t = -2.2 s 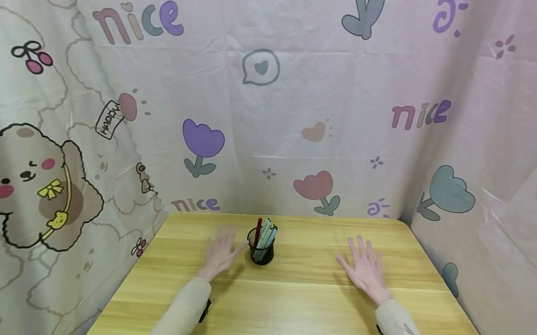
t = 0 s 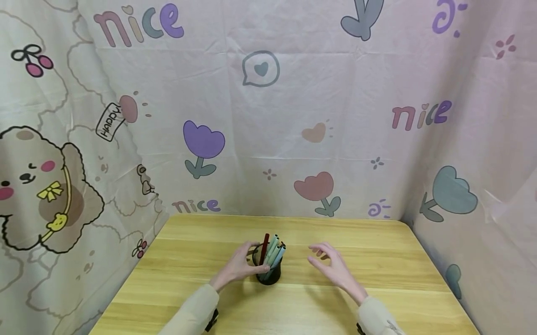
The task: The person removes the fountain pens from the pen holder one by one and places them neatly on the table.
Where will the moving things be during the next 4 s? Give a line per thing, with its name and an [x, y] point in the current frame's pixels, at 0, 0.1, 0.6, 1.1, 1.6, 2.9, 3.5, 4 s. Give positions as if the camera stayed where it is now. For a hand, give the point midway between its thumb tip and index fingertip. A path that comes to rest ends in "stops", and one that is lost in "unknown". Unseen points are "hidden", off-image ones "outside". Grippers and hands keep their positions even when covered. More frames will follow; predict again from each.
pale green fountain pen: hidden hidden hidden [274, 262] [274, 262] [281, 254] [295, 240] [312, 244]
right hand: [304, 256] [299, 256] [277, 255] [273, 256] [271, 258] [282, 246] [304, 234] [317, 229]

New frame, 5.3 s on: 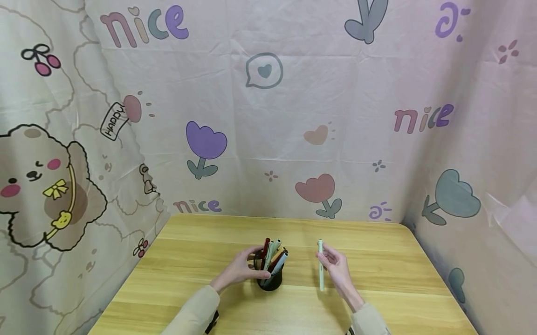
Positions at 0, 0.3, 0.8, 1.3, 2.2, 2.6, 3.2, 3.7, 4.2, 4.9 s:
pale green fountain pen: [321, 265] [322, 272] [321, 277] [319, 283] [313, 284] [311, 284] stops
right hand: [315, 251] [315, 255] [316, 261] [313, 269] [307, 273] [305, 273] stops

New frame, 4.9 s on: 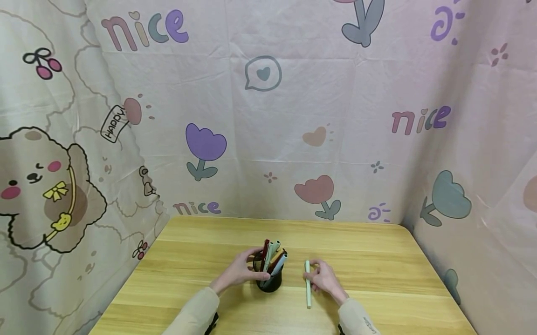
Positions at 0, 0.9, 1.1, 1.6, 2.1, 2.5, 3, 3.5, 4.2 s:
light blue fountain pen: [279, 267] [279, 267] [279, 267] [279, 267] [279, 267] [280, 265] [283, 261] [290, 256] [298, 248]
right hand: [302, 273] [280, 260] [278, 260] [276, 262] [277, 263] [276, 262] [284, 256] [296, 248] [299, 245]

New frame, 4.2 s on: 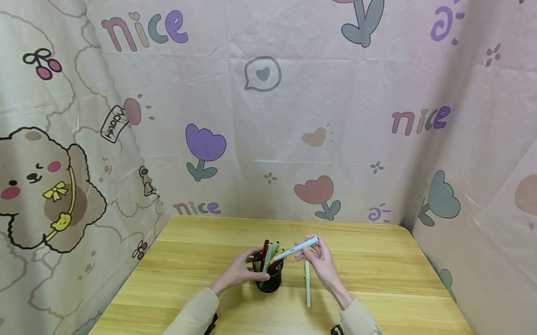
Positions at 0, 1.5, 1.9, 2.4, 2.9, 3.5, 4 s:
light blue fountain pen: [297, 248] [317, 259] [318, 266] [320, 275] [319, 281] [318, 287] [318, 287]
right hand: [299, 245] [313, 248] [313, 257] [315, 270] [313, 277] stops

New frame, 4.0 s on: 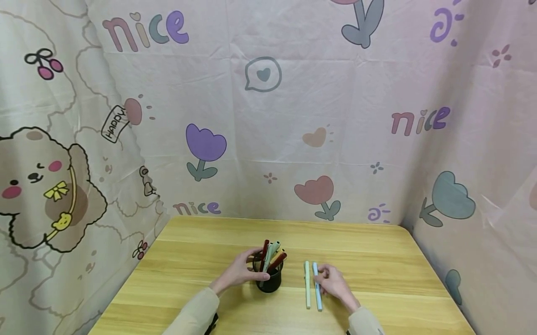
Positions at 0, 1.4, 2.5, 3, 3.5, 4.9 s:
right hand: [312, 279] [311, 279] [313, 273] [291, 261] [279, 261] [279, 258]

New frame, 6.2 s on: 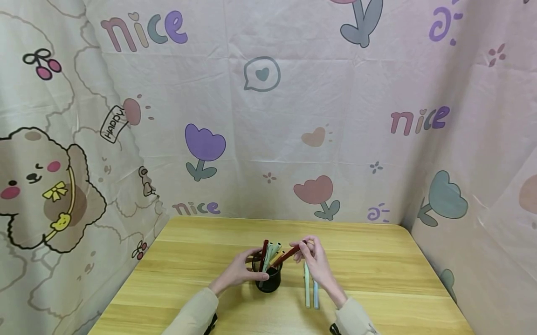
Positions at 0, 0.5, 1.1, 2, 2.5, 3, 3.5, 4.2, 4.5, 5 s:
dark red fountain pen: [289, 254] [297, 250] [303, 250] [322, 261] [325, 266] [327, 274] [329, 279] [327, 286] stops
right hand: [296, 245] [308, 242] [306, 245] [316, 252] [320, 257] [321, 268] [321, 275] [321, 281] stops

